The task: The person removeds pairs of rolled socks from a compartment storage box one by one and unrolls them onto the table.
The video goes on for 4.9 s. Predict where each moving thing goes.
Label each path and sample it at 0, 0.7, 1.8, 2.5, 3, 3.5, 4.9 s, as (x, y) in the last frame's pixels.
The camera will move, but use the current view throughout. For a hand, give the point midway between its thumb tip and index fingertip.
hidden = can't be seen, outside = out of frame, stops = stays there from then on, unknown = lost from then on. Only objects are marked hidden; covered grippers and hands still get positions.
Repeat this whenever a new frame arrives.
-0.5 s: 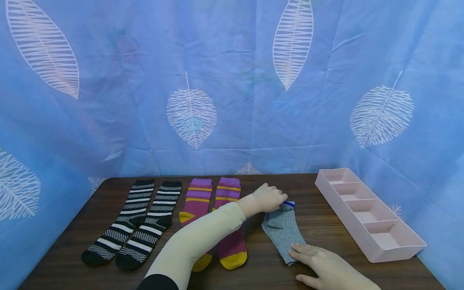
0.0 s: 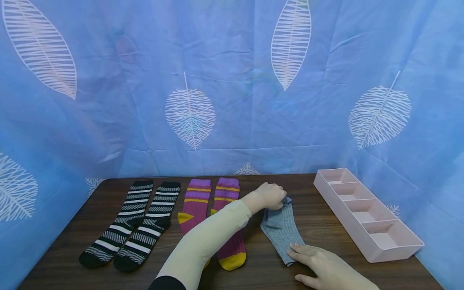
gray ankle sock with blue logo: (283, 228) (281, 225) (286, 225) (284, 217) (278, 219) (271, 218) (263, 217)
left hand: (288, 201) (285, 185) (277, 203) (265, 225) (265, 249) (270, 262) (264, 261)
right hand: (295, 265) (295, 265) (307, 254) (312, 228) (296, 208) (279, 203) (267, 187)

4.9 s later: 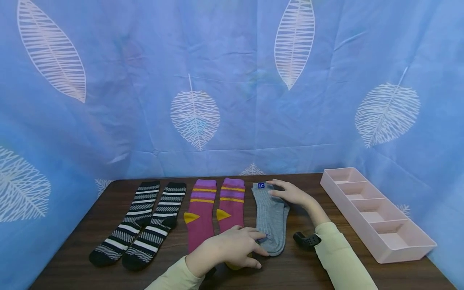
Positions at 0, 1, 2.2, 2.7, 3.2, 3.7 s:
gray ankle sock with blue logo: (270, 217) (267, 213) (299, 204) (306, 212) (306, 219) (307, 221)
gray ankle sock with blue logo: (283, 220) (270, 213) stops
left hand: (271, 261) (274, 255) (312, 257) (321, 267) (320, 274) (320, 280)
right hand: (273, 187) (270, 187) (300, 176) (306, 183) (306, 192) (308, 193)

